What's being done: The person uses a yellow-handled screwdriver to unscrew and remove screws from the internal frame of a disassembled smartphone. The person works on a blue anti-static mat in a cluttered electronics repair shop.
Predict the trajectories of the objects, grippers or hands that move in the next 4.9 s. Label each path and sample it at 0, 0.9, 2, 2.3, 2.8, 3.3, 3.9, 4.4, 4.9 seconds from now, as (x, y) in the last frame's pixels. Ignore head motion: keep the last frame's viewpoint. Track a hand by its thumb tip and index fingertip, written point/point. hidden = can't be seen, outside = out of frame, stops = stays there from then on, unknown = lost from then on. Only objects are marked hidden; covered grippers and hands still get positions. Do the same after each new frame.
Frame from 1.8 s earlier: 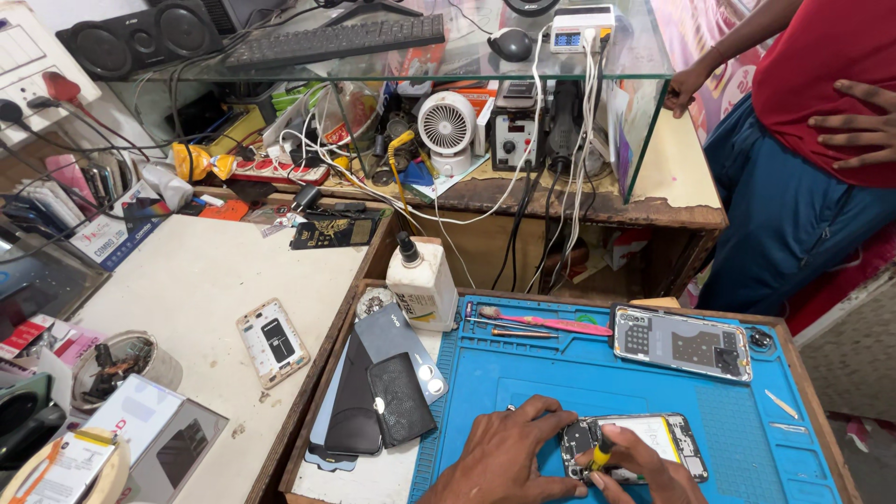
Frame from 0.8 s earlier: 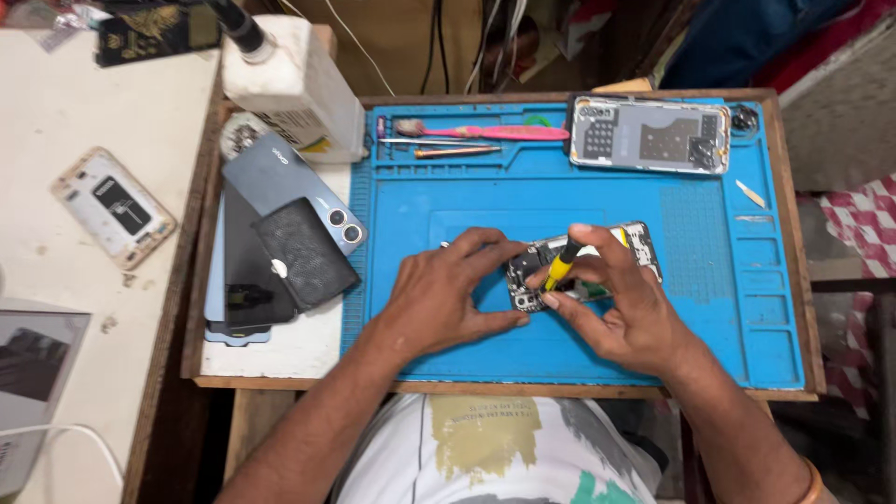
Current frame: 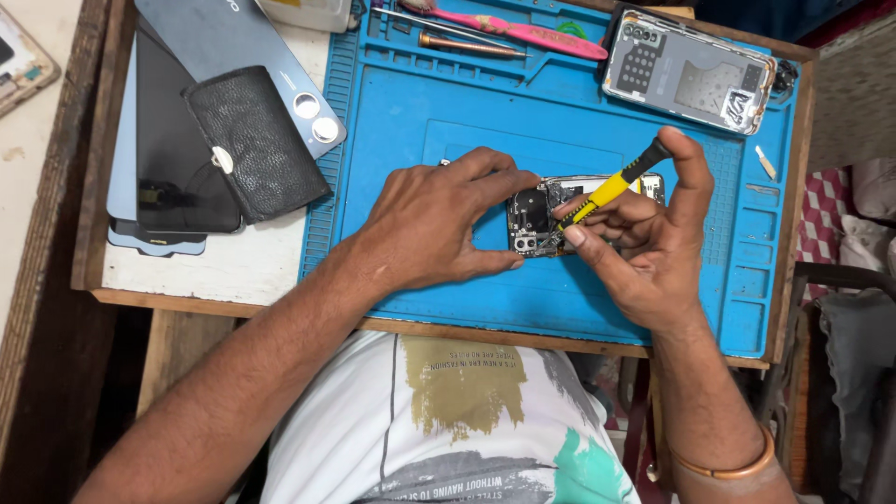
yellow and black screwdriver: (610, 190) (592, 220) (591, 212) (587, 216) (584, 217) (588, 210) (586, 216) stops
right hand: (575, 228)/(664, 140) (549, 256)/(633, 179) (559, 246)/(633, 168) (542, 241)/(629, 172) (559, 242)/(623, 172) (547, 237)/(631, 159) (546, 250)/(623, 173) (555, 248)/(615, 176) (535, 249)/(619, 173)

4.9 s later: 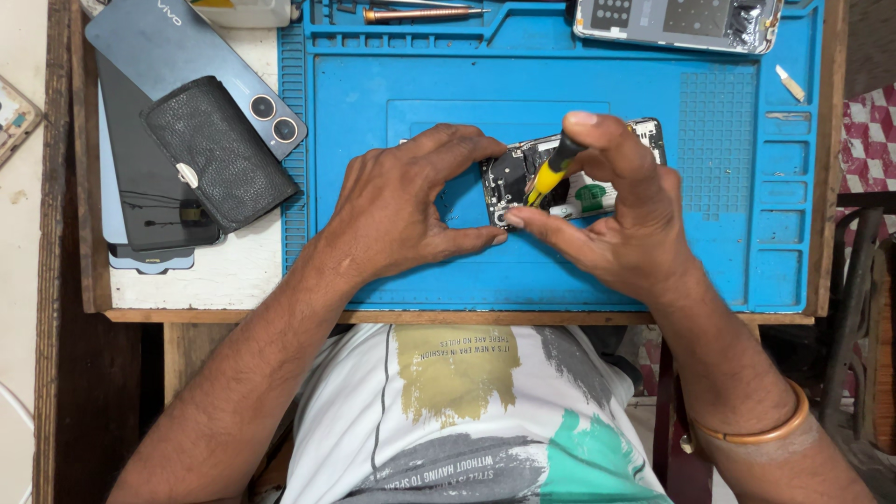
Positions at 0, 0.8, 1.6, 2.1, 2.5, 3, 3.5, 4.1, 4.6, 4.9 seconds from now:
yellow and black screwdriver: (549, 176) (528, 175) (538, 174) (537, 179) (538, 176) (529, 177) (530, 178) (540, 193) (566, 178) (563, 177)
right hand: (513, 218)/(576, 118) (518, 219)/(540, 129) (535, 184)/(560, 144) (513, 203)/(558, 143) (514, 204)/(566, 147) (519, 209)/(541, 154) (505, 208)/(548, 145) (525, 221)/(562, 160) (535, 214)/(609, 137) (530, 215)/(604, 129)

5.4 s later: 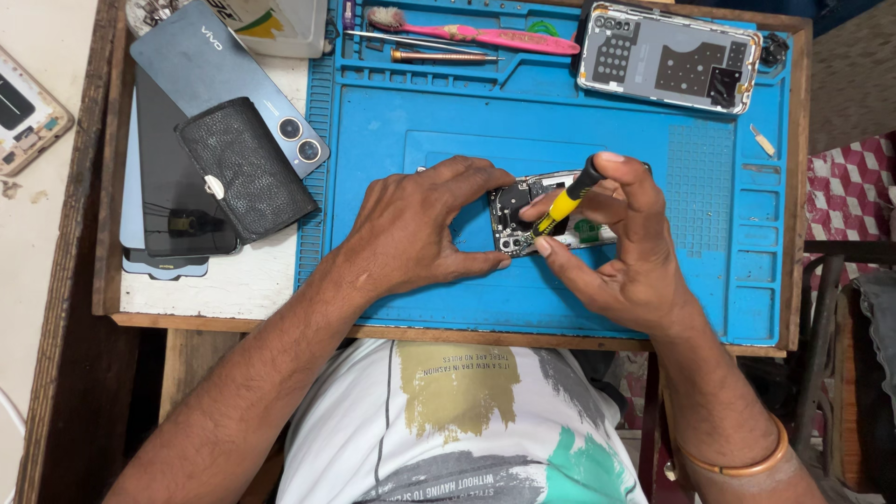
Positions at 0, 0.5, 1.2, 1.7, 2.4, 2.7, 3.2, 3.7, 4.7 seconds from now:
yellow and black screwdriver: (564, 204) (566, 205) (581, 192) (577, 194) (575, 195) (574, 193) (574, 194) (566, 208) (573, 194)
right hand: (539, 245)/(599, 158) (545, 241)/(603, 160) (549, 231)/(631, 146) (542, 236)/(618, 153) (542, 234)/(616, 152) (541, 234)/(615, 148) (543, 233)/(613, 145) (529, 245)/(608, 164) (544, 233)/(616, 145)

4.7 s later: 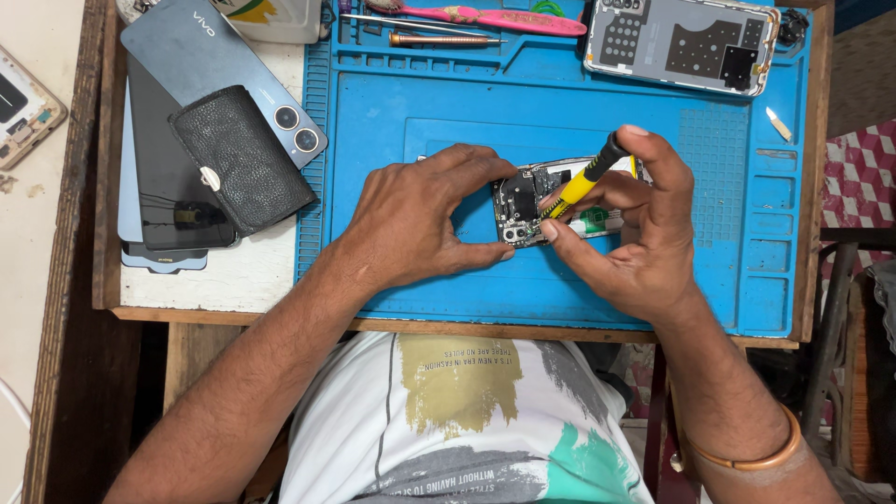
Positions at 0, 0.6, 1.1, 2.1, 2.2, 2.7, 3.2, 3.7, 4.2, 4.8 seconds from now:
yellow and black screwdriver: (578, 186) (577, 184) (604, 173) (668, 145) (668, 143) (657, 148) (569, 185) (567, 185) (528, 218) (520, 202)
left hand: (505, 259)/(507, 170) (503, 259)/(507, 172) (505, 269)/(506, 195) (468, 211)/(466, 198) (465, 210)/(466, 198) (458, 205)/(474, 180) (493, 260)/(514, 177) (496, 258)/(513, 179) (486, 249)/(504, 177) (488, 251)/(497, 174)
right hand: (548, 226)/(623, 136) (548, 228)/(623, 133) (564, 212)/(671, 121) (613, 186)/(771, 111) (613, 186)/(770, 110) (602, 188)/(754, 108) (540, 227)/(621, 137) (536, 225)/(617, 135) (505, 252)/(556, 202) (503, 225)/(535, 173)

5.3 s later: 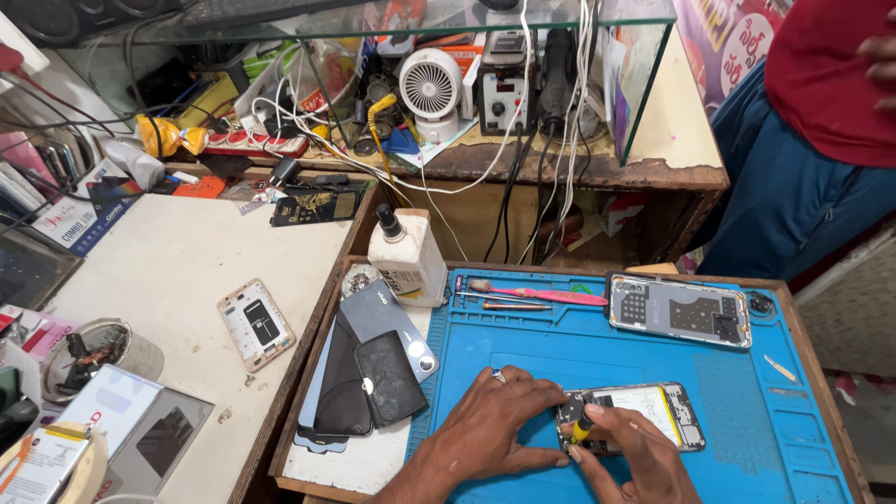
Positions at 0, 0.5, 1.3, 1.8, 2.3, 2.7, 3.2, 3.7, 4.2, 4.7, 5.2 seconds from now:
yellow and black screwdriver: (581, 430) (600, 426) (586, 418) (587, 408) (588, 413) (581, 415) stops
right hand: (574, 454)/(587, 403) (583, 454)/(618, 393) (577, 447)/(600, 388) (567, 436)/(598, 375) (566, 447)/(598, 380) (574, 445)/(589, 383) (572, 447)/(588, 385) (574, 448)/(595, 384) (568, 449)/(594, 390) (577, 446)/(593, 377) (574, 446)/(588, 390)

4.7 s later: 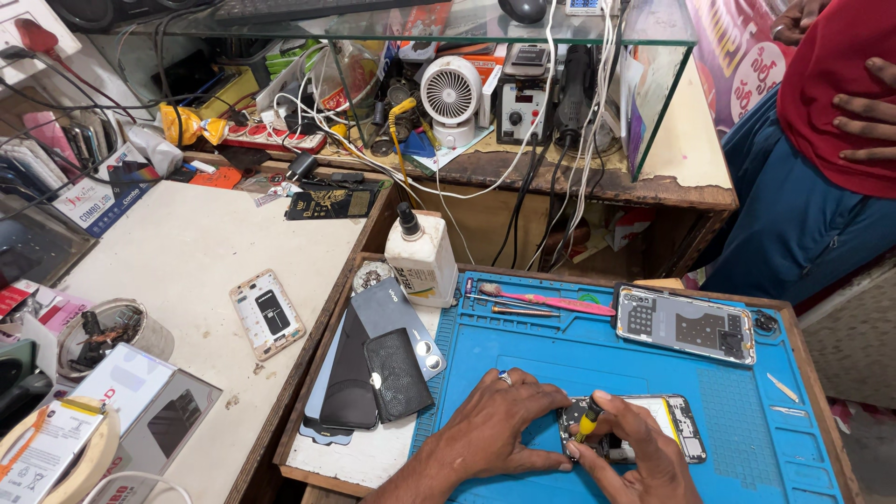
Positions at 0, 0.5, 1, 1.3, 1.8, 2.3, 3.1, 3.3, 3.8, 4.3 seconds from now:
yellow and black screwdriver: (588, 423) (586, 425) (588, 427) (583, 430) (584, 423) (589, 424) (614, 422) (614, 422) (609, 422) (623, 416)
left hand: (563, 476)/(563, 405) (563, 474)/(565, 405) (564, 470)/(565, 405) (561, 472)/(564, 406) (562, 472)/(566, 404) (565, 475)/(569, 401) (570, 484)/(577, 408) (570, 485)/(577, 410) (568, 488)/(571, 409) (565, 487)/(563, 454)
right hand: (578, 453)/(598, 386) (575, 453)/(593, 398) (572, 457)/(597, 399) (573, 456)/(592, 403) (572, 447)/(593, 397) (573, 449)/(601, 393) (598, 459)/(638, 389) (601, 451)/(636, 386) (595, 453)/(627, 388) (601, 447)/(654, 383)

